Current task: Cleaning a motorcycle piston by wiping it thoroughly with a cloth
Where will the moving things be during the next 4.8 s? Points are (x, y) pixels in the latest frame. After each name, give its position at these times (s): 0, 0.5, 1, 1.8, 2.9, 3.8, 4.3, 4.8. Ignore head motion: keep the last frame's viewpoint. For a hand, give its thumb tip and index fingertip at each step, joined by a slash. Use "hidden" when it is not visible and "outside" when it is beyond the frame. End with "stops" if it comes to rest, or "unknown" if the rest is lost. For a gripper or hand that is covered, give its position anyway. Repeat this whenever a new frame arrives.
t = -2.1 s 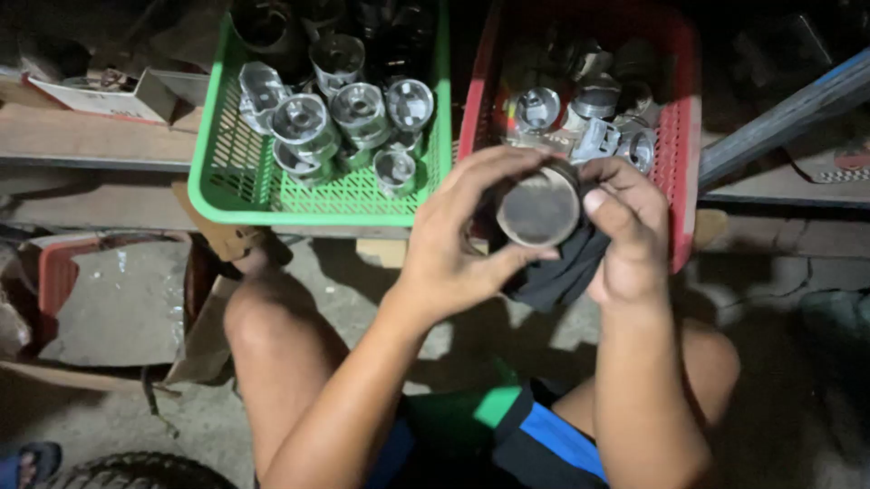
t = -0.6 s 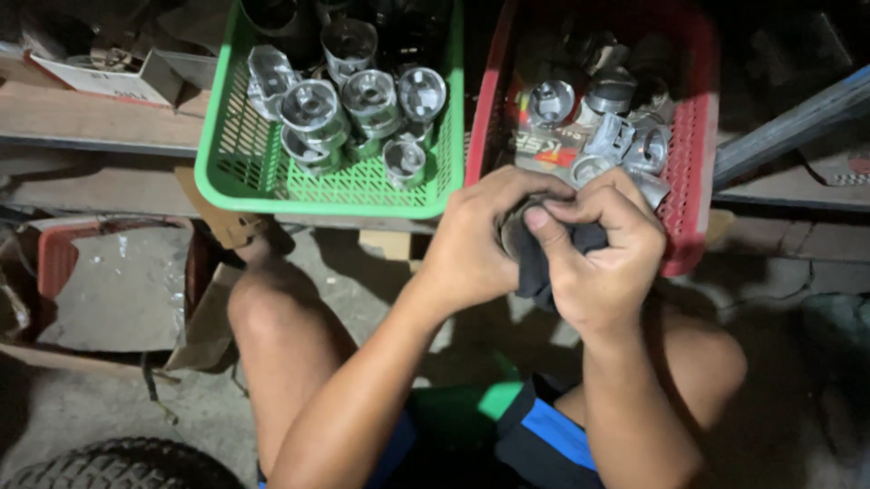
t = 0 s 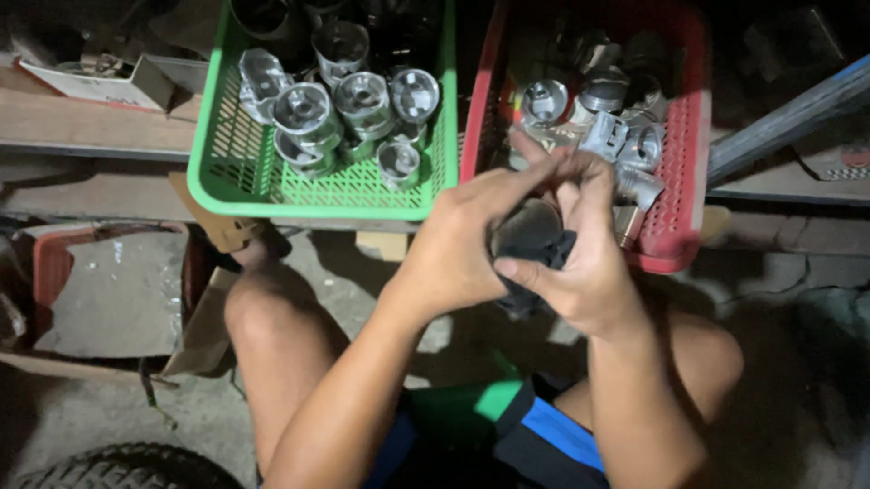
black cloth: (536, 276) (532, 270) (543, 266) (575, 271) (559, 260) (588, 247) (553, 268) (546, 265)
left hand: (545, 258)/(558, 154) (533, 249)/(521, 119) (545, 234)/(522, 103) (552, 247)/(507, 89) (544, 266)/(537, 104) (549, 271)/(534, 103) (540, 227)/(552, 128) (536, 221)/(549, 129)
right hand: (502, 270)/(551, 156) (510, 247)/(525, 190) (544, 222)/(534, 169) (589, 268)/(559, 223) (572, 253)/(539, 178) (593, 199)/(579, 176) (542, 252)/(567, 254) (539, 244)/(552, 246)

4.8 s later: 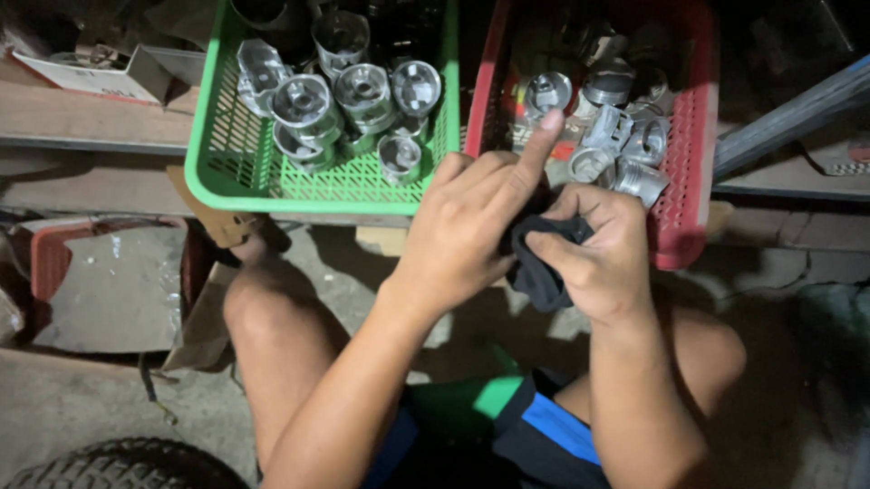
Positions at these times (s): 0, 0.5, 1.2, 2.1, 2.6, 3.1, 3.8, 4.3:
piston with dark carbon-stained crown: hidden hidden (513, 211) (519, 213) (517, 213) (513, 208) (514, 211) (458, 182)
black cloth: (544, 261) (542, 248) (575, 251) (587, 238) (582, 230) (591, 227) (578, 222) (568, 227)
left hand: (534, 216)/(547, 122) (536, 197)/(545, 120) (538, 239)/(526, 178) (551, 255)/(530, 176) (553, 254)/(539, 163) (550, 250)/(542, 170) (553, 242)/(539, 174) (502, 201)/(472, 139)
right hand: (537, 240)/(550, 241) (557, 215)/(572, 224) (580, 212)/(592, 184) (601, 186)/(583, 198) (606, 217)/(583, 177) (622, 177)/(640, 153) (577, 202)/(584, 175) (595, 196)/(611, 148)

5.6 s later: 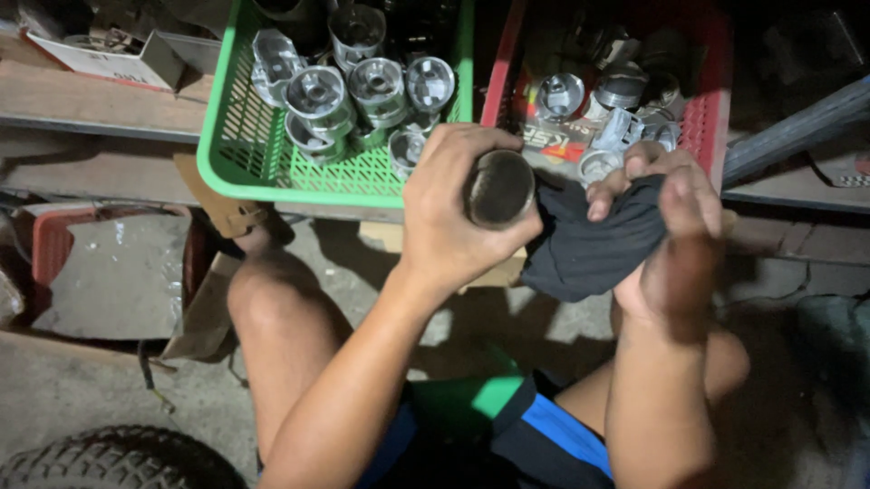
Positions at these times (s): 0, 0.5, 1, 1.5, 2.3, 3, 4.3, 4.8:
piston with dark carbon-stained crown: (499, 189) (511, 204) (530, 201) (545, 209) (524, 217) (533, 224) stops
black cloth: (591, 239) (565, 245) (576, 248) (565, 257) (568, 252) (564, 267) stops
left hand: (530, 203)/(512, 144) (548, 225)/(532, 159) (576, 249)/(542, 157) (547, 239)/(561, 181) (533, 247)/(530, 183) (532, 240)/(538, 188) (536, 247)/(529, 199) (541, 242)/(536, 197)
right hand: (669, 188)/(652, 184) (578, 221)/(569, 200) (603, 204)/(607, 179) (549, 227)/(562, 227) (534, 245)/(538, 223) (546, 245)/(549, 230) (540, 261)/(543, 243) (553, 236)/(561, 221)

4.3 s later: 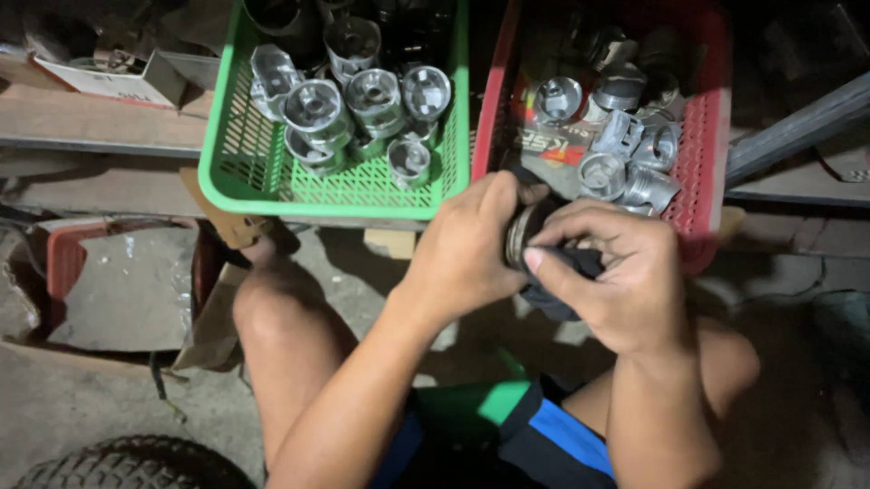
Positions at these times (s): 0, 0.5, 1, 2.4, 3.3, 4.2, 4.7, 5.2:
black cloth: (563, 272) (566, 271) (584, 259) (568, 266) (552, 269) (557, 266) (557, 273) (541, 271)
left hand: (531, 251)/(522, 205) (536, 247)/(529, 203) (552, 259)/(529, 189) (494, 178)/(535, 194) (497, 178)/(525, 197) (506, 184)/(534, 203) (503, 185)/(533, 203) (494, 183)/(513, 197)
right hand: (536, 266)/(538, 247) (548, 240)/(554, 226) (621, 206)/(635, 184) (539, 255)/(554, 229) (521, 267)/(530, 254) (525, 253)/(546, 247) (530, 269)/(543, 259) (525, 251)/(544, 252)

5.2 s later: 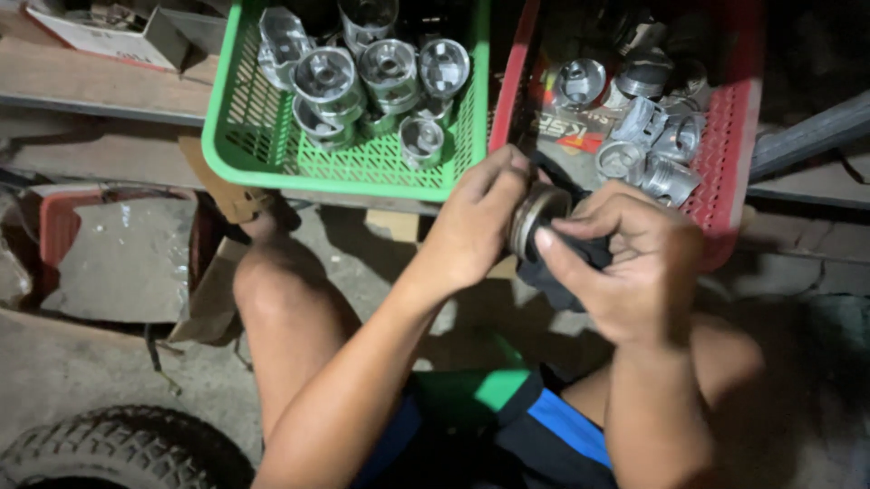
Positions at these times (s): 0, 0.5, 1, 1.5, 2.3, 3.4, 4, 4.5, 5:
piston with dark carbon-stained crown: (537, 220) (538, 214) (535, 223) (538, 225) (527, 212) (535, 213) (526, 220) (537, 213) (535, 161)
black cloth: (563, 265) (562, 263) (575, 268) (571, 269) (576, 268) (562, 268) (567, 254) (577, 246) (592, 202)
left hand: (517, 170)/(536, 186) (510, 170)/(532, 186) (520, 170)/(542, 183) (520, 171)/(536, 193) (507, 155)/(547, 196) (505, 167)/(539, 185) (507, 171)/(540, 192) (518, 163)/(540, 177) (537, 156)/(523, 128)
right hand: (546, 243)/(567, 245) (544, 242)/(565, 248) (550, 260)/(571, 256) (545, 261)/(566, 261) (575, 245)/(582, 216) (531, 259)/(547, 252) (552, 198)/(566, 180) (600, 175)/(601, 159) (602, 183)/(643, 106)

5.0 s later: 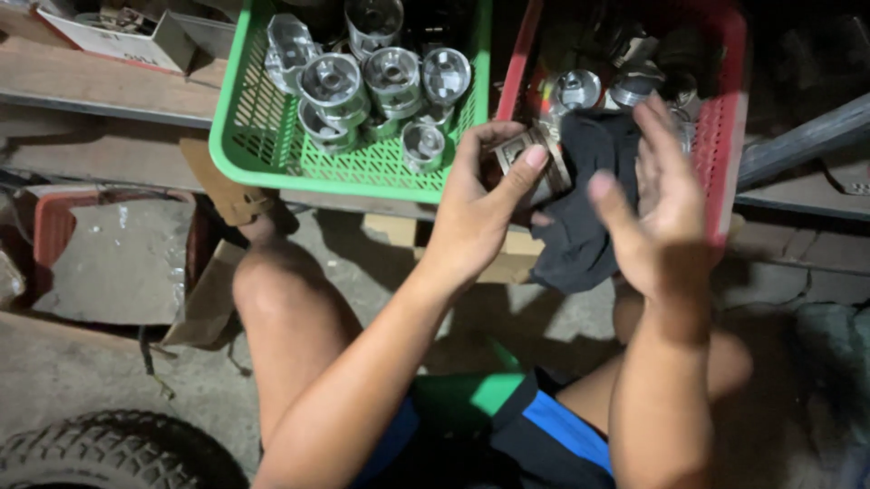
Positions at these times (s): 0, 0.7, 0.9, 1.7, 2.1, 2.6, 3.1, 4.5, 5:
piston with dark carbon-stained crown: (531, 164) (531, 174) (544, 172) (391, 131) (372, 151) (357, 147) stops
black cloth: (587, 204) (561, 244) (545, 254) (549, 207) (549, 207) (534, 212) (587, 228) (602, 231) (602, 231)
shiny silver piston: (575, 91) (575, 91) (575, 91) (575, 91) (575, 91) (575, 91) (575, 91) (573, 123) (571, 155)
left hand: (535, 157)/(521, 131) (575, 210)/(511, 130) (569, 218)/(510, 127) (368, 176)/(312, 99) (357, 170)/(320, 101) (454, 148)/(452, 119) (549, 177)/(543, 153) (572, 149)/(583, 102) (542, 125)/(580, 100)
right hand: (597, 185)/(636, 112) (541, 219)/(554, 129) (521, 206)/(550, 132) (396, 196)/(384, 107) (386, 194)/(379, 85) (524, 199)/(532, 151) (601, 175)/(592, 168) (570, 170)/(597, 112) (599, 207)/(632, 149)

